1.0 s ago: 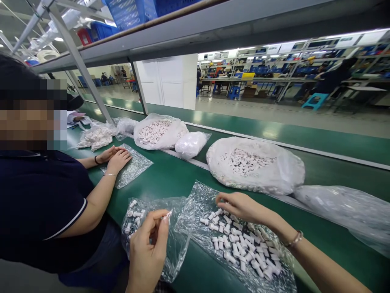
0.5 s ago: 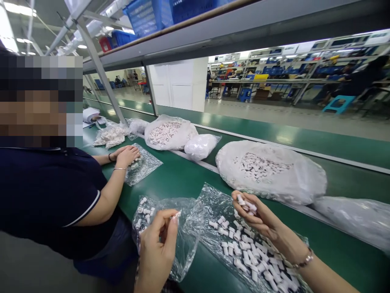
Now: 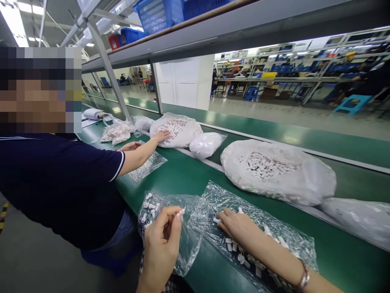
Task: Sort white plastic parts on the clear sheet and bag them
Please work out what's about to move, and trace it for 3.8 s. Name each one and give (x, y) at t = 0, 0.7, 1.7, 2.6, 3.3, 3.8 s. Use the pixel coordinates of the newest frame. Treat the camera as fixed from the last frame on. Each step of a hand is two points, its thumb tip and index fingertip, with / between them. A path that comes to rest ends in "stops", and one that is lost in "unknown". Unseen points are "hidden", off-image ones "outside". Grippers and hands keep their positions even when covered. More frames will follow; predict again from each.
clear plastic bag with white parts: (175, 228) (167, 243) (177, 241) (178, 240) (180, 241) (179, 243)
second handful of white plastic parts: hidden hidden (230, 220) (248, 209) hidden hidden
left hand: (180, 215)/(182, 215) (175, 227)/(178, 221) (166, 221)/(167, 218) (170, 219)/(170, 216) (173, 220)/(174, 218) (174, 221)/(175, 218)
right hand: (219, 220)/(221, 223) (157, 250)/(144, 245) (224, 217)/(229, 219) (243, 195)/(238, 211) (246, 203)/(242, 219) (230, 228)/(235, 234)

